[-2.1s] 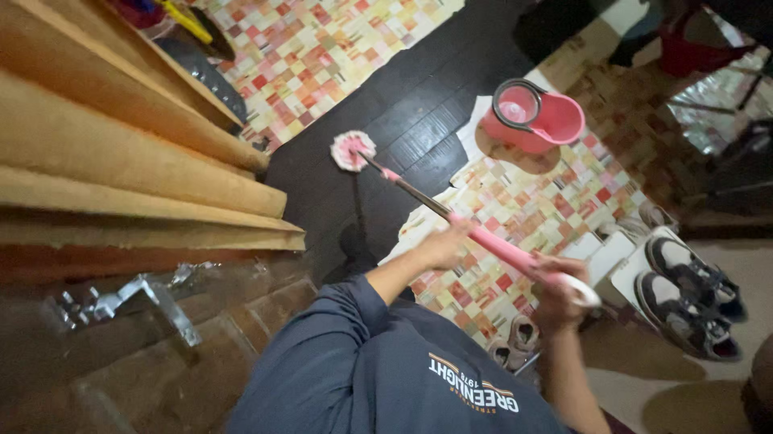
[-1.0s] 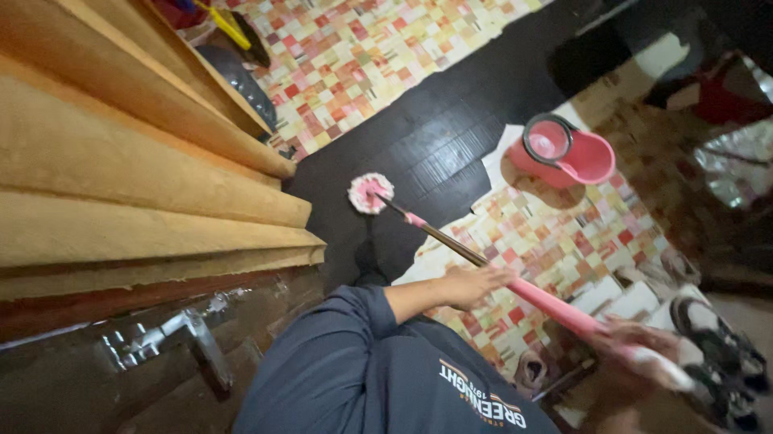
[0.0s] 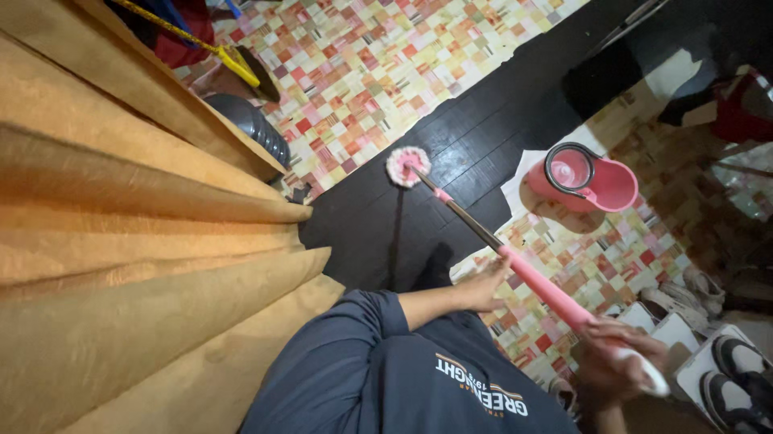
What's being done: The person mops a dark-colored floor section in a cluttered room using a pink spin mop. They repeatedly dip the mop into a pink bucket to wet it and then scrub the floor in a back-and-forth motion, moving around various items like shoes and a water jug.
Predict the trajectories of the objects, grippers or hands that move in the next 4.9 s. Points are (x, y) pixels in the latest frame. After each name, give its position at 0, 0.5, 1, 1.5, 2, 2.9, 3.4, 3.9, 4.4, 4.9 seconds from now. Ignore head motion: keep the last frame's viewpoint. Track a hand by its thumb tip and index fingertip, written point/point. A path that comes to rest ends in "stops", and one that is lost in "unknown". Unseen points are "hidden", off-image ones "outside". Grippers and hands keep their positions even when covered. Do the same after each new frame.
pink spin mop: (500, 248) (432, 117) (524, 144) (517, 149) (496, 112) (487, 85) (487, 104) (420, 30) outside outside
left hand: (512, 304)/(509, 252) (459, 200)/(441, 161) (515, 226)/(533, 180) (521, 197)/(542, 171) (493, 155)/(505, 149) (480, 161)/(512, 138) (457, 190)/(496, 157) (364, 64)/(362, 37) outside outside
right hand: (638, 359)/(619, 335) (462, 170)/(463, 158) (618, 208)/(616, 186) (609, 224)/(623, 214) (581, 191)/(589, 190) (504, 173)/(523, 158) (482, 184)/(498, 180) (390, 109)/(414, 74) (398, 100)/(406, 81) (443, 21)/outside

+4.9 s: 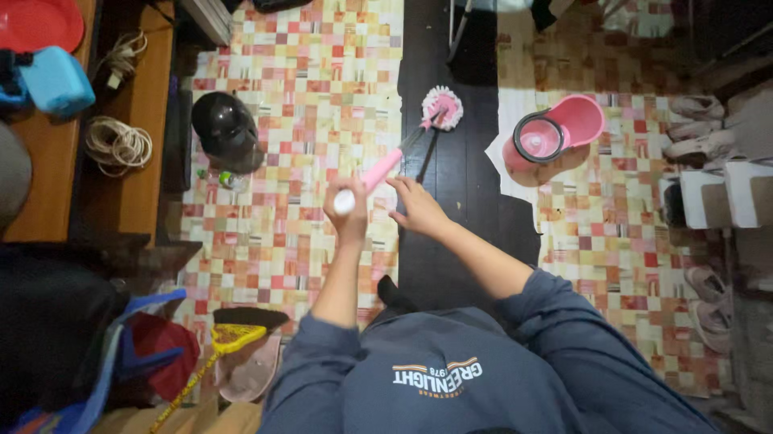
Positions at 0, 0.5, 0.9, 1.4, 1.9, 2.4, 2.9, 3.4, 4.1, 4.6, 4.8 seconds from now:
pink spin mop: (396, 154) (371, 194) (451, 137) (379, 180) (400, 88) (283, 135) (255, 97) (286, 20) outside outside outside
left hand: (359, 183)/(355, 187) (298, 249)/(296, 246) (429, 183)/(424, 181) (346, 261)/(341, 258) (403, 124)/(400, 117) (222, 175)/(211, 171) (203, 131)/(198, 129) (262, 40)/(259, 28) (214, 2)/outside outside outside
right hand: (391, 214)/(390, 183) (349, 229)/(340, 210) (432, 174)/(429, 155) (369, 230)/(350, 223) (397, 121)/(386, 109) (284, 178)/(276, 170) (265, 148)/(259, 136) (296, 68)/(288, 63) (259, 37)/(264, 33) (264, 4)/outside (191, 3)/outside

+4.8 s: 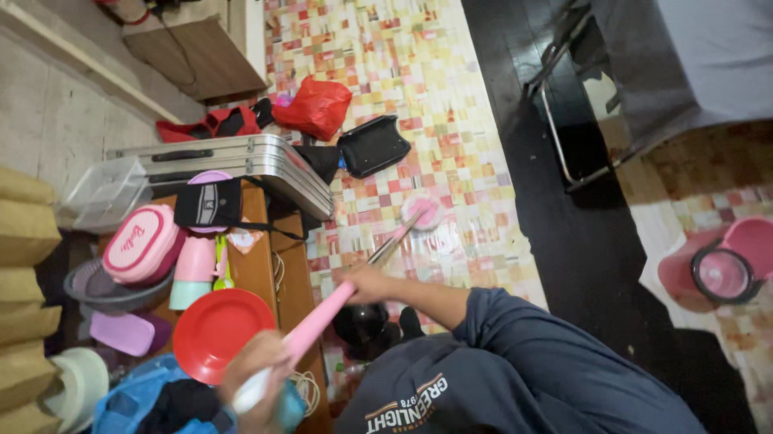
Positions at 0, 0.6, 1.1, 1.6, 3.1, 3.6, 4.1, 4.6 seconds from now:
pink spin mop: (361, 274) (493, 256) (550, 294) (514, 374) outside outside (548, 400) outside
left hand: (285, 364)/(277, 357) (427, 284)/(438, 276) (489, 335)/(503, 336) (426, 406)/(442, 390) outside outside outside outside
right hand: (343, 303)/(340, 287) (460, 262)/(463, 253) (510, 294)/(515, 287) (458, 346)/(468, 337) (490, 425)/(497, 416) outside (497, 363)/(501, 355) outside

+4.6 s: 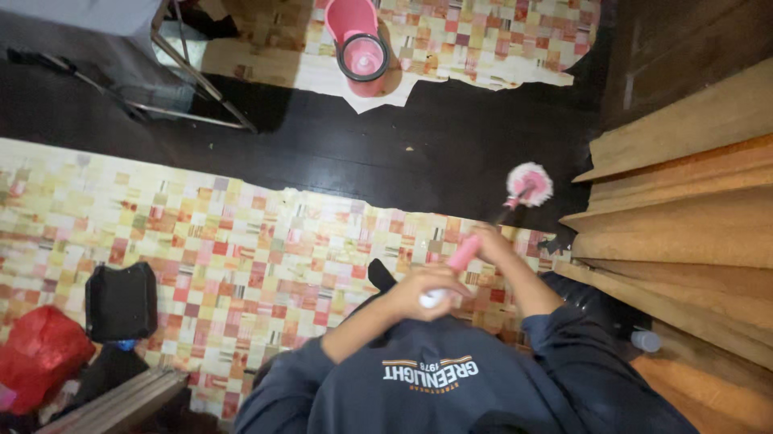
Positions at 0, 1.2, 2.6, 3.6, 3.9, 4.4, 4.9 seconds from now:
pink spin mop: (486, 233) (531, 149) (548, 53) outside outside outside (445, 23)
left hand: (451, 300)/(463, 296) (520, 207)/(535, 204) (539, 62)/(553, 55) outside outside outside (452, 21)/(460, 0)
right hand: (462, 244)/(463, 239) (507, 176)/(502, 164) (528, 93)/(520, 81) (494, 37)/(495, 33) (586, 28)/(582, 17) (478, 26)/(466, 11) (437, 88)/(427, 77)

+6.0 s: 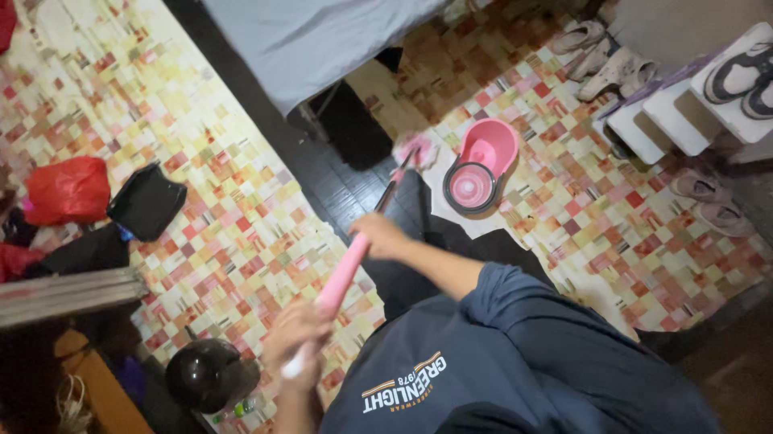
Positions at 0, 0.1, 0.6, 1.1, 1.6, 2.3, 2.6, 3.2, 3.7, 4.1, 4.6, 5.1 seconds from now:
pink spin mop: (367, 229) (362, 231) (438, 165) (378, 218) (411, 241) (583, 268) (607, 269) (629, 330) (567, 303) (533, 276) (470, 267) (497, 246)
pink mop bucket with spinner basket: (479, 168) (479, 168) (479, 168) (479, 168) (479, 168) (632, 274) outside outside (748, 282) (653, 227) (650, 215) (657, 191)
left hand: (322, 335)/(324, 331) (290, 353)/(296, 331) (413, 242)/(421, 240) (292, 319)/(306, 297) (312, 351)/(330, 320) (578, 376)/(579, 370) (597, 365)/(609, 372) (610, 368)/(617, 376) (557, 398)/(560, 395) (488, 367)/(493, 372) (415, 388)/(421, 380) (462, 342)/(466, 346)
right hand: (359, 249)/(354, 236) (351, 250)/(345, 238) (425, 188)/(420, 175) (356, 233)/(356, 220) (380, 240)/(384, 231) (526, 259)/(530, 250) (553, 260)/(554, 253) (576, 319)/(580, 312) (506, 290)/(509, 285) (491, 281)/(496, 266) (430, 269)/(431, 256) (469, 255)/(466, 242)

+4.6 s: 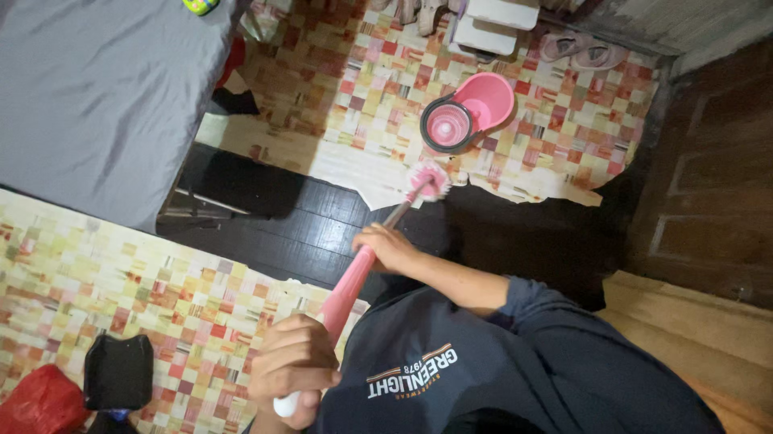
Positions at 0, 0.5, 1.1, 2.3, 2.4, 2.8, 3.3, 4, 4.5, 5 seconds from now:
pink spin mop: (374, 242) (402, 210) (381, 221) (377, 234) (382, 237) (421, 165) (524, 199) (388, 169) (442, 151) (463, 134)
pink mop bucket with spinner basket: (466, 113) (492, 88) (494, 104) stops
left hand: (319, 383)/(334, 371) (391, 313)/(396, 314) (356, 332)/(366, 324) (422, 330)/(421, 318) (446, 333)/(440, 323) (550, 205)/(532, 163) (545, 209)/(552, 195) (408, 168)/(409, 157) (465, 150)/(463, 142) (482, 122)/(477, 120)
right hand: (367, 263)/(360, 251) (401, 230)/(390, 221) (374, 239)/(368, 231) (383, 238)/(371, 233) (391, 244)/(380, 240) (477, 200)/(466, 175) (722, 240)/(710, 205) (471, 178)/(465, 161) (547, 119)/(551, 102) (572, 49)/(567, 39)

